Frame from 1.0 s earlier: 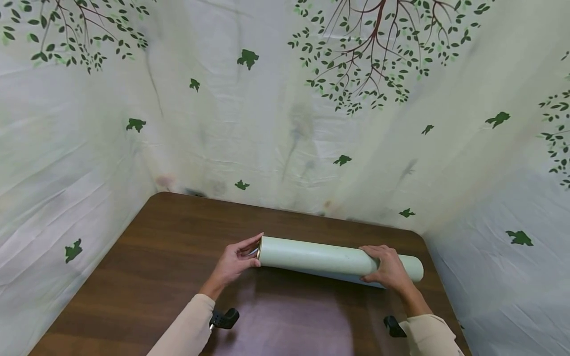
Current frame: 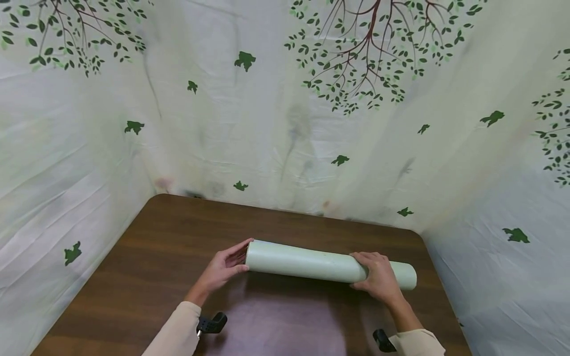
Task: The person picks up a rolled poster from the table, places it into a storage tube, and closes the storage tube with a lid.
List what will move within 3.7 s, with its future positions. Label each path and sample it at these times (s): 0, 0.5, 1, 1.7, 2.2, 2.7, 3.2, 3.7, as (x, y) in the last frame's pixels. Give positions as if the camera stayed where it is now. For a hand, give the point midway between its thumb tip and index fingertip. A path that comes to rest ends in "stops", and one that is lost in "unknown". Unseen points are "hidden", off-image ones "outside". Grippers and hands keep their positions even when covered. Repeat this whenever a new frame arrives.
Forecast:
pale green storage tube: (330, 266) (321, 275) (312, 284) stops
left hand: (243, 254) (232, 259) (225, 267) (229, 272) (237, 277) (244, 276) stops
right hand: (342, 271) (334, 279) (323, 288) (321, 294) stops

